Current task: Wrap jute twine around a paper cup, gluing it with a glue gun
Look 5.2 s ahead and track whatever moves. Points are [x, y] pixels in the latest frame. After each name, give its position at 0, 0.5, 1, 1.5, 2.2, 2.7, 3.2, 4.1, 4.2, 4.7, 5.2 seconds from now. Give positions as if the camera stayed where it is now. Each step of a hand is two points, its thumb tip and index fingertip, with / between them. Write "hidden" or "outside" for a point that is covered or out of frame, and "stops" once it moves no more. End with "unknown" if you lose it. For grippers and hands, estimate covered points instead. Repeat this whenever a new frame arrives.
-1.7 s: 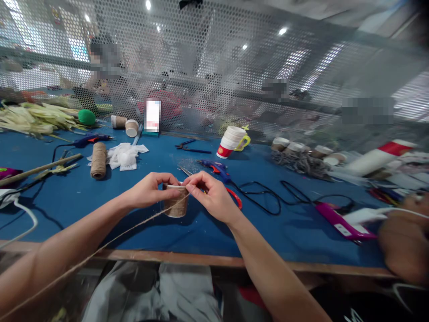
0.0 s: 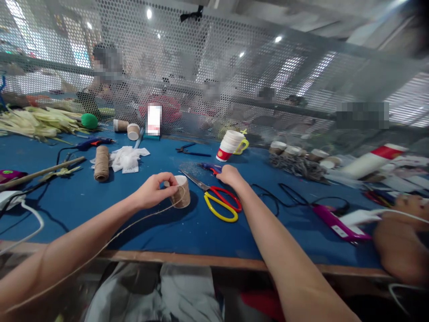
twine-wrapped paper cup: [180, 192] [177, 188] stops
blue hot glue gun: [214, 169] [216, 162] [209, 178] [207, 184] [207, 184] [208, 183] [209, 178] [207, 184] [209, 182] [209, 179] [210, 179]
loose strand of jute twine: [104, 244] [106, 241] [105, 239] [105, 236] [104, 230] stops
left hand: [177, 187]/[174, 190] [174, 183]/[171, 185] stops
right hand: [215, 175]/[216, 173] [208, 173]/[209, 176] [201, 186]/[202, 189] [199, 190]/[207, 198] [199, 191]/[207, 197] [200, 191]/[208, 198] [202, 186]/[212, 197] [198, 192]/[206, 201] [200, 190]/[207, 200] stops

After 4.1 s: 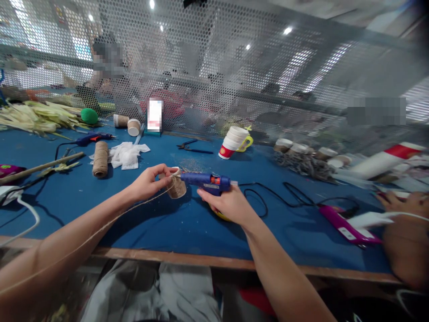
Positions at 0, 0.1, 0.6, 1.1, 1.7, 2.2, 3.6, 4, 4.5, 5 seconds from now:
twine-wrapped paper cup: [176, 183] [176, 183] [176, 183] [176, 184] [176, 184] [175, 184] [184, 193] [183, 196] [182, 200] [178, 200]
blue hot glue gun: [208, 182] [211, 181] [211, 177] [212, 177] [220, 161] [219, 168] stops
loose strand of jute twine: [101, 229] [101, 229] [102, 228] [101, 229] [97, 231] [96, 232] [110, 235] [108, 236] stops
left hand: [174, 179]/[169, 180] [174, 179]/[169, 180] [174, 178]/[168, 180] [173, 179]/[168, 181] [173, 179]/[168, 181] [174, 179]/[168, 181] [176, 182]/[174, 186] [175, 183]/[174, 185] [173, 187]/[173, 185] [184, 195]/[180, 193]
right hand: [199, 190]/[207, 200] [200, 188]/[208, 199] [201, 185]/[209, 196] [201, 185]/[209, 196] [214, 165]/[219, 172] [186, 181]/[186, 168] [196, 174]/[196, 176] [195, 177]/[197, 179] [197, 181]/[204, 184] [189, 188]/[191, 190]

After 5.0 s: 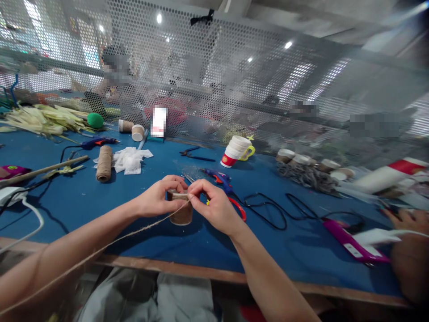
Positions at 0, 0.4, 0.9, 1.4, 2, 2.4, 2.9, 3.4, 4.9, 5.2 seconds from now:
twine-wrapped paper cup: [180, 208] [179, 208] [180, 209] [181, 206] [208, 185] [194, 201] [186, 204] [183, 207] [181, 200] [178, 199]
blue hot glue gun: [221, 179] [221, 179] [221, 179] [221, 179] [221, 179] [221, 179] [221, 179] [221, 179] [219, 178] [224, 164]
loose strand of jute twine: [107, 245] [105, 245] [106, 242] [100, 245] [152, 163] [114, 191] [145, 151] [102, 230] [116, 238] [115, 238]
left hand: [187, 204]/[183, 201] [187, 197]/[181, 201] [188, 197]/[181, 201] [184, 194]/[181, 189] [6, 90]/[84, 163] [180, 178]/[176, 170] [146, 151]/[142, 143] [183, 200]/[183, 197] [180, 196]/[176, 198] [177, 195]/[171, 196]
right hand: [191, 196]/[193, 199] [189, 197]/[191, 200] [189, 198]/[191, 200] [191, 196]/[192, 198] [220, 176]/[223, 179] [202, 185]/[207, 188] [195, 190]/[197, 192] [190, 195]/[192, 197] [219, 185]/[222, 186] [220, 175]/[220, 174]

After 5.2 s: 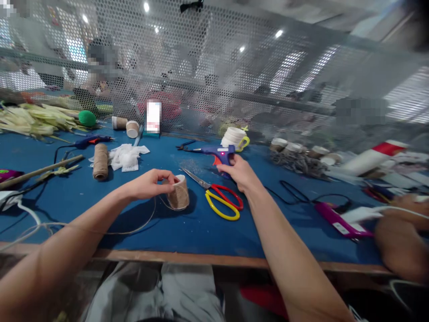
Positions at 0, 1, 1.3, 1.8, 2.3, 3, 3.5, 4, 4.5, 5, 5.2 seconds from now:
twine-wrapped paper cup: [178, 192] [173, 183] stops
blue hot glue gun: [221, 156] [204, 180] [203, 180] [206, 180] [208, 177] [212, 172] [213, 172] [213, 173] [224, 156] [214, 164] [214, 166]
left hand: [176, 188]/[170, 190] [173, 178]/[167, 178] [173, 177]/[167, 178] [173, 178]/[166, 179] [172, 179]/[166, 180] [172, 180]/[164, 181] stops
right hand: [217, 166]/[217, 165] [198, 187]/[199, 192] [198, 187]/[198, 192] [200, 187]/[198, 191] [201, 184]/[204, 191] [202, 182]/[211, 191] [202, 182]/[210, 193] [201, 183]/[209, 193] [216, 160]/[222, 166] [214, 164]/[220, 171] [204, 164]/[205, 167]

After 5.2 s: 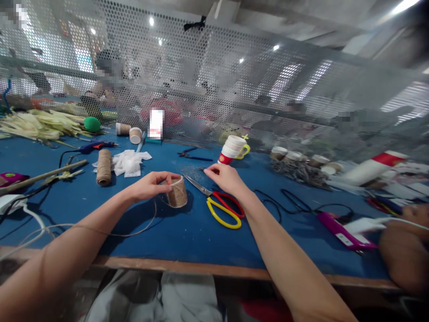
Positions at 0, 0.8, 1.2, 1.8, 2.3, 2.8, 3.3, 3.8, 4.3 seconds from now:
twine-wrapped paper cup: [176, 192] [179, 199] [179, 201] [180, 205] [179, 207] [194, 174] [177, 192] [177, 197] [176, 193]
loose strand of jute twine: [119, 235] [124, 242] [123, 242] [126, 222] [133, 207] [167, 203] [138, 217] stops
left hand: [175, 189]/[167, 190] [180, 193]/[172, 195] [181, 194]/[172, 195] [179, 194]/[174, 197] [176, 195]/[173, 195] [170, 206]/[165, 213] [180, 191]/[181, 184] [180, 192]/[177, 192] [177, 189]/[175, 190]
right hand: [205, 172]/[207, 175] [189, 185]/[191, 191] [191, 185]/[193, 192] [190, 188]/[186, 188] [192, 191]/[192, 195] [208, 169]/[207, 175] [185, 186]/[185, 190] [183, 189]/[180, 192] [192, 182]/[188, 179]

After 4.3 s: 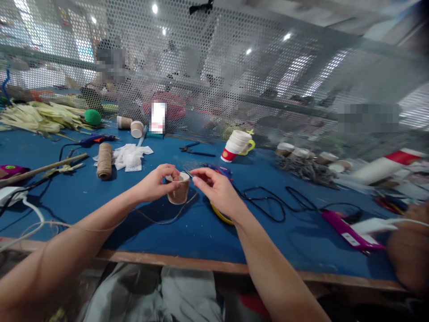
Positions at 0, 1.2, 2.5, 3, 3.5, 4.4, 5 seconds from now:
blue hot glue gun: [222, 172] [222, 172] [222, 172] [219, 172] [223, 168] [214, 184] [213, 185]
right hand: [194, 178]/[190, 175] [193, 190]/[193, 191] [211, 186]/[204, 188] [221, 180]/[222, 178] [209, 176]/[208, 180] [202, 191]/[209, 199] [201, 192]/[211, 201]

